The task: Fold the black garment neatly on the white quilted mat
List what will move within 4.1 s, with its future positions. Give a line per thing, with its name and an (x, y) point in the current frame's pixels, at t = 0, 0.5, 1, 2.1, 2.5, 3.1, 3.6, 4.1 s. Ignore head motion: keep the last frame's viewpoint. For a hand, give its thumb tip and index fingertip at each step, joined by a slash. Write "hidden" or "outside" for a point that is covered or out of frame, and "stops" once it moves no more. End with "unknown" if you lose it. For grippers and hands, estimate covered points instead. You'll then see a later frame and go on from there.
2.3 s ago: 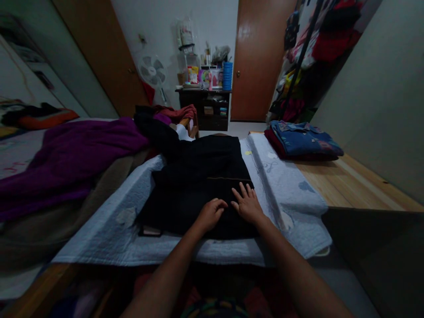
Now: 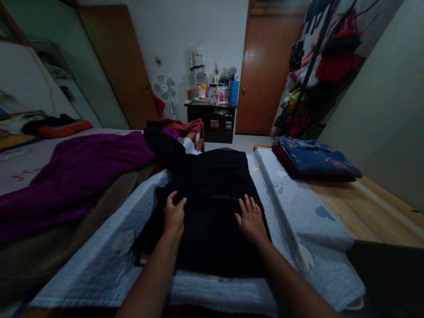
left hand: (185, 198)/(178, 192) (186, 189)/(162, 182) (185, 179)/(182, 175) (172, 185)/(167, 182) (167, 182)/(163, 184) (183, 185)/(178, 190) (181, 189)/(183, 182) (184, 211)/(189, 194)
right hand: (237, 214)/(240, 200) (237, 208)/(239, 200) (236, 170)/(234, 165) (233, 160)/(230, 157) (233, 159)/(232, 159) (221, 169)/(220, 166) (210, 191)/(209, 186) (213, 191)/(208, 190)

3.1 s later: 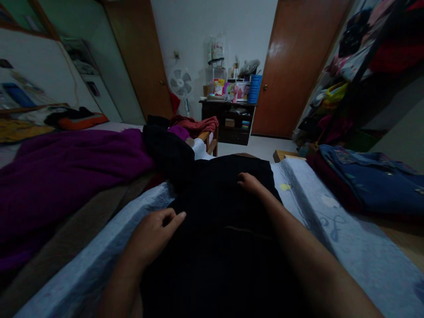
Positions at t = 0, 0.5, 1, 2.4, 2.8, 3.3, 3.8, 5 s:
black garment: (219, 230) (218, 234) (215, 243) (222, 229) (221, 226) (220, 226) (219, 224) (217, 219)
left hand: (185, 215)/(177, 222) (183, 218)/(186, 206) (183, 254)/(192, 227) (215, 186)/(210, 191) (214, 186)/(217, 182) (244, 200)/(237, 189) (243, 201)/(244, 191) (259, 216)/(272, 204)
right hand: (239, 183)/(237, 178) (223, 219)/(222, 209) (228, 222)/(221, 219) (241, 204)/(247, 193) (241, 204)/(247, 193) (246, 200)/(247, 194) (249, 178)/(253, 170) (266, 163)/(266, 162)

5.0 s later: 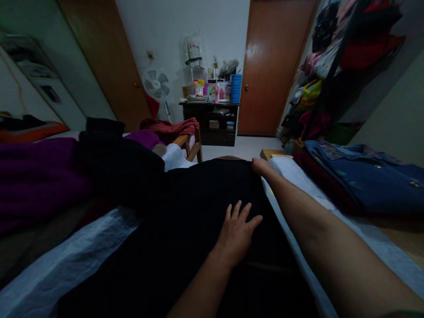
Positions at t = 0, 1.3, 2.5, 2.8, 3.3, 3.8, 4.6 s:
black garment: (199, 243) (204, 241) (199, 241) (200, 241) (202, 243) (204, 248) (194, 285)
left hand: (249, 234)/(262, 217) (253, 229)/(257, 210) (254, 233)/(254, 210) (254, 232)/(250, 208) (251, 230)/(247, 209) (245, 219)/(241, 206) (244, 298)/(245, 264)
right hand: (253, 165)/(253, 164) (258, 183)/(262, 179) (254, 169)/(253, 168) (244, 176)/(248, 172) (238, 178)/(246, 171) (245, 200)/(247, 192) (254, 277)/(254, 245)

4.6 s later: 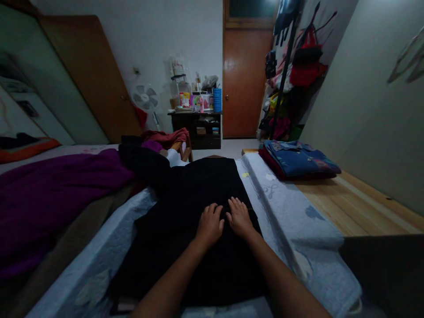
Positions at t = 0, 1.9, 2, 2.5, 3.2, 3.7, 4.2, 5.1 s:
left hand: (222, 221)/(223, 208) (170, 206)/(151, 211) (168, 207)/(154, 209) (217, 226)/(220, 216) (212, 224)/(203, 212) (214, 219)/(209, 205) (205, 209)/(206, 204) (200, 210)/(208, 205)
right hand: (228, 214)/(229, 201) (233, 232)/(230, 218) (233, 232)/(230, 218) (237, 228)/(232, 219) (242, 225)/(237, 220) (244, 234)/(246, 220) (244, 223)/(244, 210) (228, 165)/(228, 167)

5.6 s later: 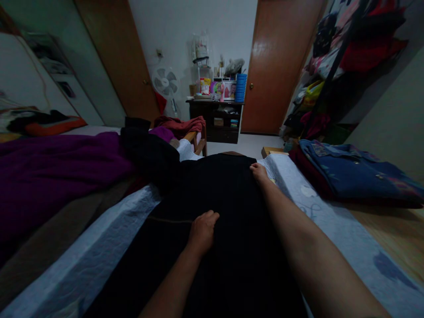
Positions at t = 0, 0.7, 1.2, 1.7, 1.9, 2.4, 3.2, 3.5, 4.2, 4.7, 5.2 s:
black garment: (209, 228) (208, 226) (208, 226) (207, 227) (207, 227) (205, 231) (206, 235) (205, 232) (205, 232) (206, 242) (209, 247)
left hand: (218, 223)/(220, 226) (233, 232)/(237, 212) (241, 247)/(240, 217) (247, 256)/(240, 218) unknown
right hand: (250, 168)/(248, 167) (247, 170)/(244, 166) (243, 173)/(247, 162) (236, 180)/(241, 171) (236, 179)/(241, 170) (235, 205)/(242, 193) (277, 224)/(268, 219) (263, 207)/(260, 201) (280, 211)/(273, 214) (320, 301)/outside outside

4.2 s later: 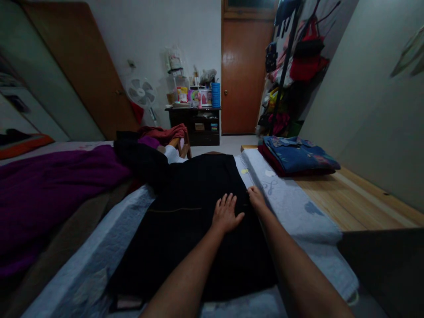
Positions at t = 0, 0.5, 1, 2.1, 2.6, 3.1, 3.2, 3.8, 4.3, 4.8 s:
right hand: (249, 189)/(245, 192) (269, 230)/(270, 241) (276, 246)/(276, 252) (248, 249)/(240, 248) (247, 253)/(240, 246) (245, 259)/(241, 235) (243, 262)/(241, 235) (259, 242)/(251, 231) (224, 229)/(225, 211) (227, 227)/(225, 212)

